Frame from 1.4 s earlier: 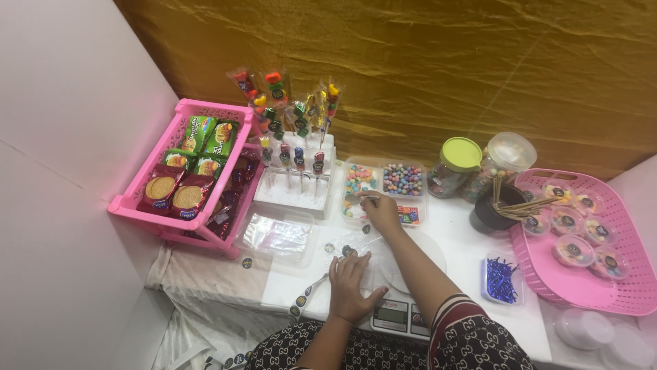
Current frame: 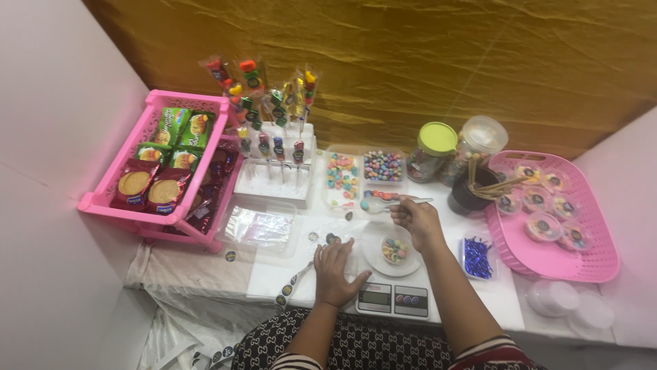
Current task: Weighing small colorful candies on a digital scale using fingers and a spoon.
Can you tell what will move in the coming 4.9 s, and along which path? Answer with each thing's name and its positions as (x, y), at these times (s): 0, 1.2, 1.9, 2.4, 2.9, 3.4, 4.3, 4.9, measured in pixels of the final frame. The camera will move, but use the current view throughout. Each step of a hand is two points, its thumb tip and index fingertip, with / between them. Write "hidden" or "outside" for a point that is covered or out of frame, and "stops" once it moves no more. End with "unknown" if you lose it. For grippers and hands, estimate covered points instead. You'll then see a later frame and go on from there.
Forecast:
small metal spoon: (388, 205) (420, 254) (416, 253) (412, 250) (415, 258) (414, 246) (371, 195) (350, 187)
right hand: (405, 199)/(398, 199) (425, 259)/(419, 253) (421, 256)/(415, 249) (415, 255)/(409, 249) (419, 261)/(412, 256) (417, 251)/(411, 245) (371, 198)/(368, 193) (353, 186)/(350, 185)

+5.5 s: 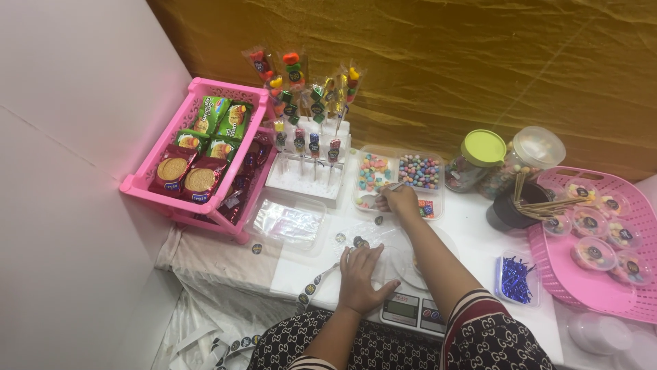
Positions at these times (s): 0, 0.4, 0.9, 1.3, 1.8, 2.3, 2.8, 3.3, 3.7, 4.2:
small metal spoon: (384, 193) (385, 190) (411, 205) (457, 243) (457, 271) (456, 279) (452, 280) (450, 276) stops
right hand: (381, 192)/(380, 198) (390, 188)/(386, 189) (428, 193)/(419, 194) (476, 244)/(465, 240) (458, 274)/(455, 266) (461, 284)/(455, 277) (452, 282)/(444, 271) stops

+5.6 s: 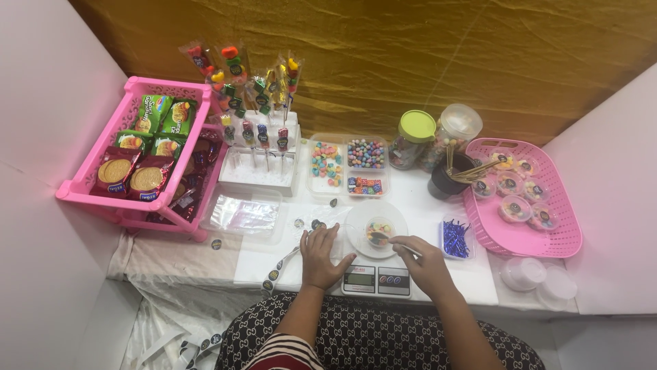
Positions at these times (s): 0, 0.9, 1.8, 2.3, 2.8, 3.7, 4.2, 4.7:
small metal spoon: (393, 243) (387, 209) (331, 175) (339, 172) (335, 179) (346, 178) (400, 213) (401, 231)
right hand: (396, 247)/(389, 242) (386, 212)/(384, 207) (330, 177)/(328, 175) (340, 170)/(338, 171) (334, 174)/(335, 183) (359, 171)/(354, 173) (409, 210)/(401, 209) (405, 233)/(400, 229)

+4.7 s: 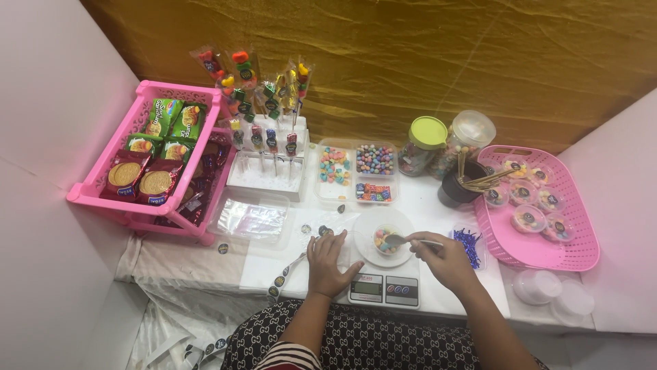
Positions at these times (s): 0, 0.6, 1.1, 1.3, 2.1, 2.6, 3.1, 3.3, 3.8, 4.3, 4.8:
small metal spoon: (411, 241) (401, 234) (408, 241) (410, 238) (408, 233) (402, 237) (369, 200) (348, 190) (347, 198) stops
clear round plastic lid: hidden hidden hidden hidden hidden hidden hidden hidden hidden (341, 264) (354, 285)
left hand: (364, 262)/(347, 232) (364, 261)/(346, 232) (364, 262)/(346, 231) (364, 261)/(346, 231) (364, 262)/(346, 232) (364, 261)/(346, 232) (364, 263)/(345, 230) (365, 264)/(345, 231) (359, 264)/(343, 233) (355, 262)/(353, 252) (349, 271)/(337, 271)
right hand: (414, 244)/(409, 239) (401, 235)/(396, 229) (410, 240)/(406, 236) (413, 237)/(407, 235) (410, 234)/(405, 230) (404, 238)/(400, 234) (373, 202)/(369, 195) (354, 194)/(348, 186) (361, 208)/(368, 181) (418, 244)/(418, 234) (406, 252)/(409, 240)

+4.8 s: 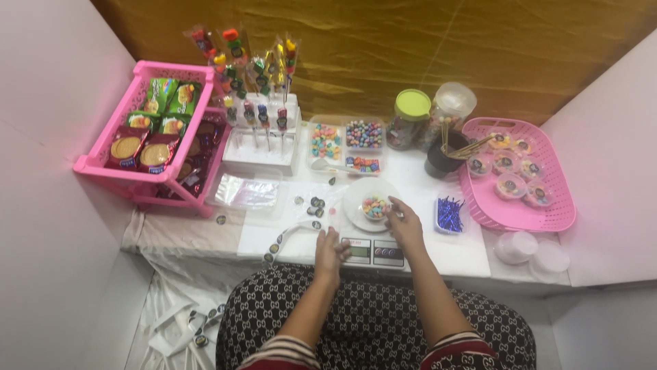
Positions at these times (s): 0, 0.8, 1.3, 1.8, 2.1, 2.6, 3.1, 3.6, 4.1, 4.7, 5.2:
small clear plastic cup of candies: (376, 209) (380, 210) (380, 212) (379, 221) (379, 222) (375, 224) (383, 227) (379, 222) (374, 213) (372, 205) (372, 205)
clear round plastic lid: (339, 243) (371, 212) (380, 210) (379, 219) (379, 220) (376, 222) (383, 224) (379, 219) (374, 211) (372, 203) (372, 203)
left hand: (333, 228)/(323, 232) (377, 218)/(372, 208) (381, 217)/(373, 197) (368, 202)/(376, 214) (374, 203)/(376, 211) (368, 205)/(372, 218) (383, 210)/(383, 220) (372, 204)/(372, 213) (358, 200)/(358, 203) (309, 205)/(302, 196) (313, 216)/(313, 206)
right hand: (386, 210)/(390, 200) (396, 205)/(390, 203) (394, 204)/(391, 205) (393, 208)/(377, 207) (392, 207)/(375, 212) (380, 207)/(377, 213) (390, 199)/(387, 222) (385, 198)/(384, 209) (386, 203)/(387, 204) (401, 219)/(410, 209) (374, 246)/(401, 211)

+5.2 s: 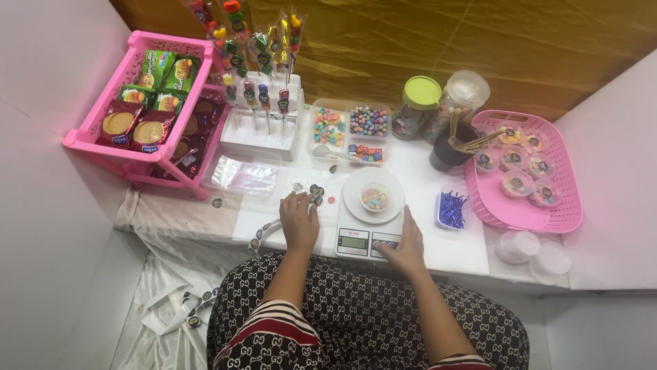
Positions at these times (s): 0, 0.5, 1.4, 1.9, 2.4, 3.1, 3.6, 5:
round black sticker: (333, 169) (333, 169) (333, 168) (328, 181) (323, 191) (322, 173) (345, 185) (376, 198)
left hand: (313, 207)/(314, 196) (313, 207)/(309, 195) (336, 171)/(330, 168) (327, 182)/(323, 184) (317, 191)/(317, 191) (319, 175)/(321, 176) (344, 187)/(345, 189) (375, 198)/(371, 198)
right hand: (375, 242)/(405, 206) (377, 241)/(404, 204) (373, 248)/(404, 211) (370, 231)/(366, 219) (327, 216)/(323, 201) (325, 203)/(325, 206) (348, 192)/(351, 186) (385, 202)/(385, 200)

